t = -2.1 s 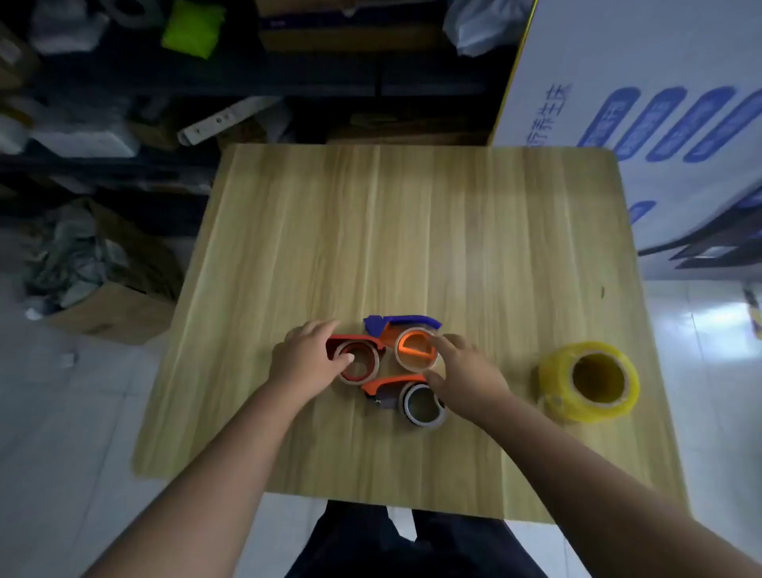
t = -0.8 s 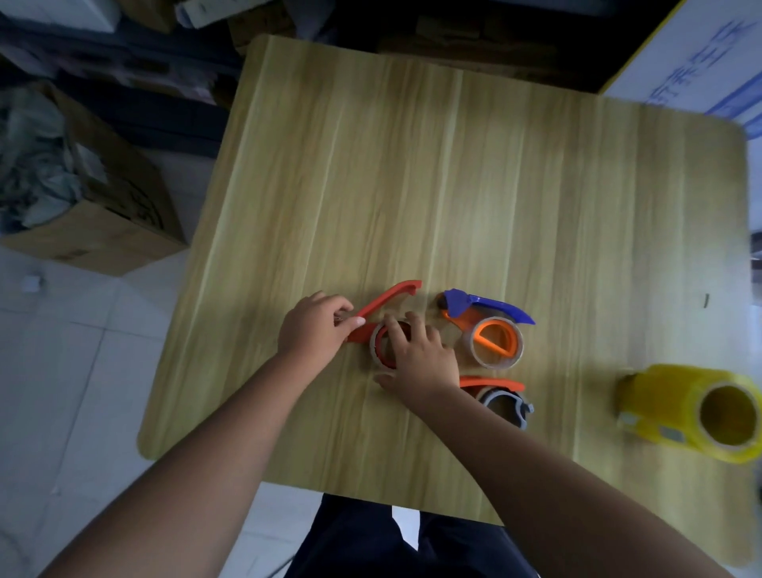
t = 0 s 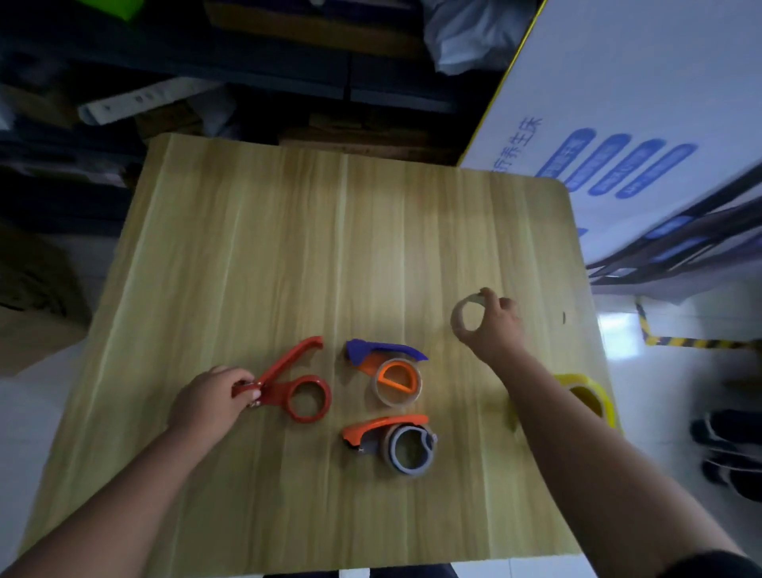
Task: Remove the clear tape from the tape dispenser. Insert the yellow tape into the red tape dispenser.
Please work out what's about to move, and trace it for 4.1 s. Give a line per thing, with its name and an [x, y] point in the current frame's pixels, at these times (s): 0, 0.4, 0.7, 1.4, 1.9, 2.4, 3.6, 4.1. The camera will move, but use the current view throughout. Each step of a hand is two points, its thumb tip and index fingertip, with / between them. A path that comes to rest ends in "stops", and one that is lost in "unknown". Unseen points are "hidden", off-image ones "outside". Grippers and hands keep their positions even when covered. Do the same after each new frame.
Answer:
nearly empty clear tape roll: [473, 317] [470, 332] stops
yellow tape roll: [583, 405] [583, 405] [583, 405] [573, 410] [364, 397] [311, 416] [309, 400] [311, 394]
left hand: [255, 394]/[253, 387] [245, 400]/[244, 389] [242, 398]/[242, 391] [243, 399]/[240, 386] [323, 432]/[315, 385] [244, 433]/[247, 423] [249, 420]/[253, 416] [252, 404]/[248, 406]
right hand: [454, 328]/[484, 292] [457, 338]/[481, 304] [547, 390]/[552, 330] [556, 446]/[548, 363] [328, 434]/[363, 347] [289, 462]/[291, 372] [308, 438]/[286, 367] [266, 413]/[272, 404]

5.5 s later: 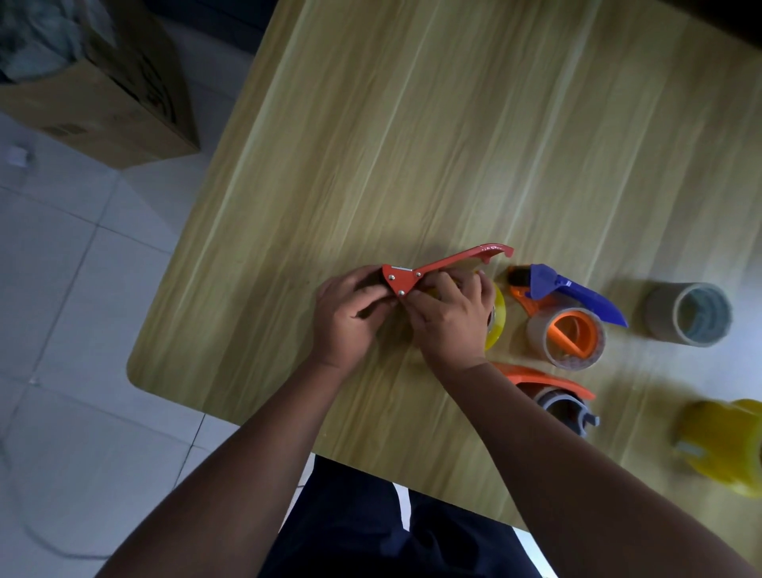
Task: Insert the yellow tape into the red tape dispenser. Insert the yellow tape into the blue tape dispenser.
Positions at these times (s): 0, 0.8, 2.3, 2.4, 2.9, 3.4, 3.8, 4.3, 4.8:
red tape dispenser: [438, 274] [438, 279] [433, 277] [437, 277] [435, 279] [395, 186] [403, 177] stops
yellow tape roll: [464, 313] [453, 311] [451, 299] [453, 298] [454, 302] [406, 217] [410, 205] stops
left hand: [392, 293]/[393, 283] [388, 292]/[385, 290] [375, 292]/[368, 294] [375, 297]/[364, 297] [350, 283]/[343, 280] [326, 276]/[324, 273] [447, 301]/[450, 290] [547, 306]/[572, 267] [548, 322]/[568, 280]
right hand: [409, 290]/[413, 296] [411, 332]/[438, 289] [424, 337]/[476, 268] [427, 335]/[486, 250] [440, 342]/[464, 244] [387, 255]/[434, 161] [517, 285]/[531, 246] [562, 340]/[616, 300] [567, 349]/[595, 311]

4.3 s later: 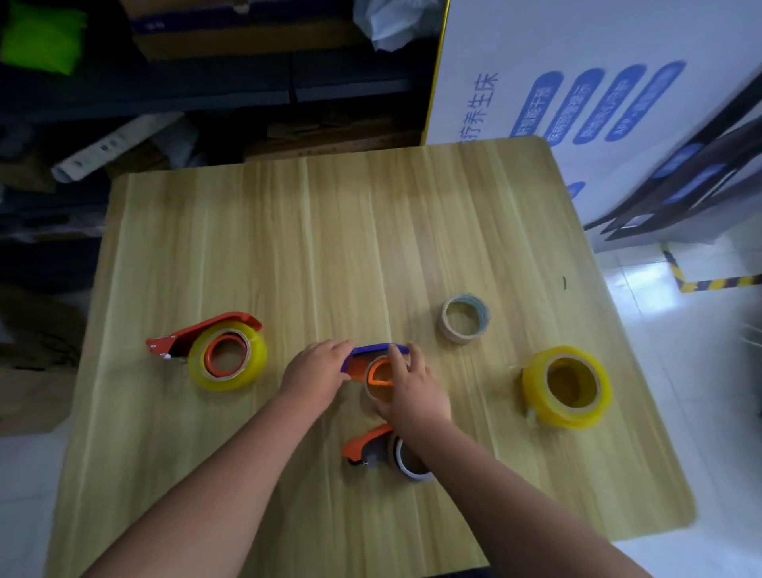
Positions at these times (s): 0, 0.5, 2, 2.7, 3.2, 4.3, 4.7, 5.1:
nearly empty clear tape roll: [388, 378] [391, 373] [471, 307] stops
yellow tape roll: [570, 385] [570, 385] [570, 385] [533, 369] [427, 393] [398, 366] [394, 370] [393, 374]
left hand: [351, 372]/[354, 336] [357, 383]/[356, 346] [361, 388]/[356, 352] [394, 398]/[381, 360] [378, 391]/[371, 333] [356, 398]/[354, 396] [347, 413]/[345, 407] [340, 401]/[336, 402]
right hand: [369, 391]/[393, 341] [378, 395]/[385, 357] [541, 391]/[542, 303] [521, 412]/[527, 320] [433, 444]/[403, 352] [397, 408]/[375, 332] [399, 411]/[364, 348] [399, 409]/[358, 358]

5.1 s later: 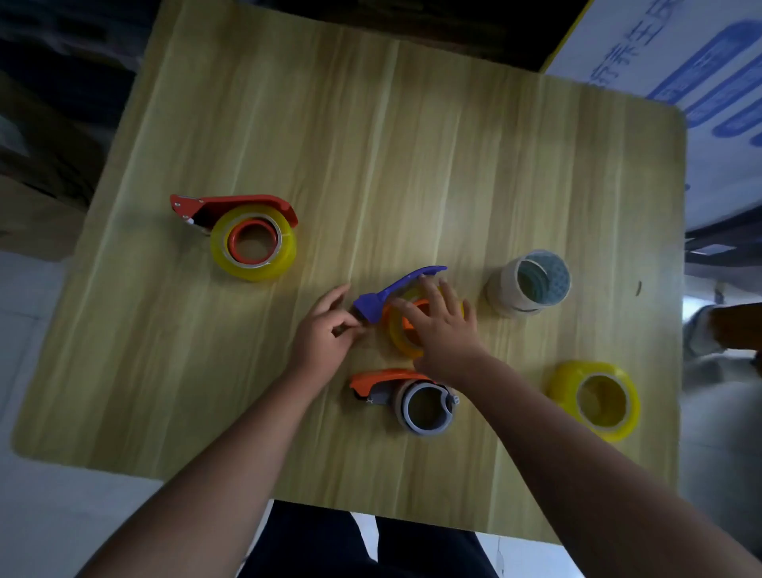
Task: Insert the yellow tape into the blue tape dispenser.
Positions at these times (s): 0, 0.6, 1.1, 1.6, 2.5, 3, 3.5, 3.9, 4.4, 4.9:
left hand: [360, 330]/[356, 330] [356, 310]/[350, 309] [351, 316]/[351, 312] [352, 297]/[342, 301] [379, 279]/[390, 261] [357, 325]/[347, 312] [349, 308]/[352, 303] [350, 308]/[350, 302] [356, 301]/[346, 303] [352, 301]/[348, 299]
right hand: [419, 359]/[394, 292] [381, 328]/[384, 315] [380, 321]/[388, 311] [397, 315]/[401, 301] [408, 350]/[441, 287] [381, 324]/[400, 287] [379, 315]/[381, 280] [381, 309]/[381, 272] [379, 304]/[379, 275] [377, 304]/[378, 275]

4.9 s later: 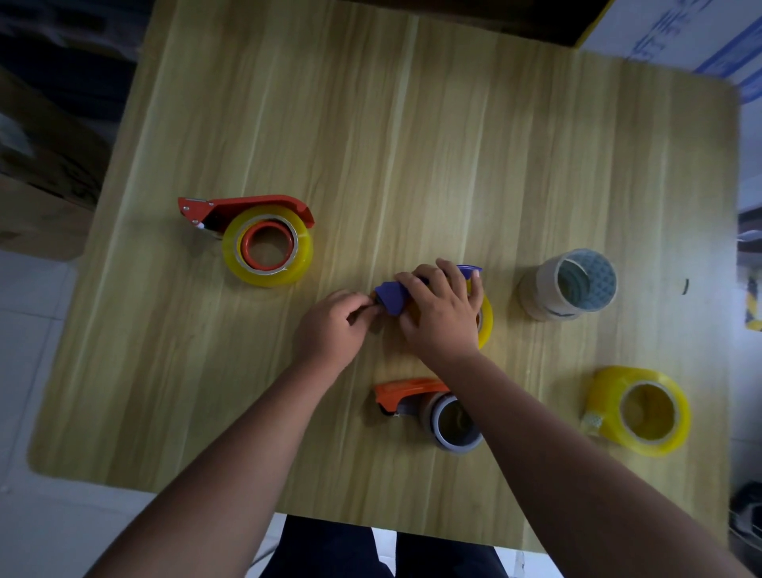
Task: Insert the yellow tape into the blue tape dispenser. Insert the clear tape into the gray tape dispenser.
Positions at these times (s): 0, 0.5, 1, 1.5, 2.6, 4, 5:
blue and orange tape dispenser: [421, 294] [425, 304] [423, 302] [375, 300] [229, 343] stops
gray tape dispenser with orange handle: [430, 409] [430, 409] [430, 409] [430, 409] [416, 401] [423, 336] [430, 335]
nearly empty clear tape roll with red core: [452, 422] [452, 422] [452, 422] [452, 422] hidden [466, 347] [488, 346]
yellow tape roll: [455, 317] [446, 320] [441, 321] [390, 315] [256, 354] stops
left hand: [375, 308]/[370, 305] [369, 310]/[366, 306] [357, 319]/[349, 301] [350, 292]/[368, 264] [382, 399]/[386, 373] [403, 348]/[385, 315] [412, 351]/[398, 317]
right hand: [402, 310]/[402, 279] [424, 344]/[448, 268] [445, 366]/[462, 280] [405, 360]/[409, 292] [432, 407]/[424, 376] [438, 373]/[493, 328] [458, 372]/[510, 336]

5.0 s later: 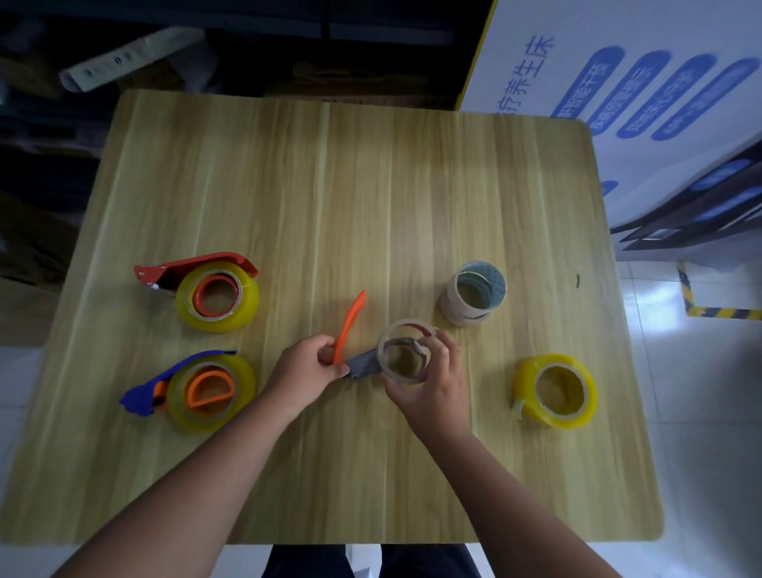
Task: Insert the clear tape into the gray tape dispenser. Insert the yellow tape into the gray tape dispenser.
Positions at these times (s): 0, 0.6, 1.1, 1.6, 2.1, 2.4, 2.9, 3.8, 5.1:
nearly empty clear tape roll with red core: [407, 352] [490, 276] [485, 280] stops
yellow tape roll: [556, 391] [556, 391] [556, 391] [555, 393] [426, 375] [411, 361] [409, 358] [409, 372] [396, 374]
left hand: [349, 367]/[336, 341] [347, 364]/[335, 341] [347, 366]/[333, 346] [347, 358]/[342, 341] [385, 409]/[381, 344] [351, 365]/[354, 353] [347, 379]/[351, 375] [339, 382]/[344, 378] [334, 367]/[331, 369]
right hand: [383, 376]/[420, 339] [461, 294]/[508, 253] [529, 387]/[556, 325] [554, 433]/[544, 356] [408, 424]/[427, 337] [392, 413]/[402, 325] [416, 406]/[389, 331] [405, 418]/[393, 346] [386, 416]/[385, 344]

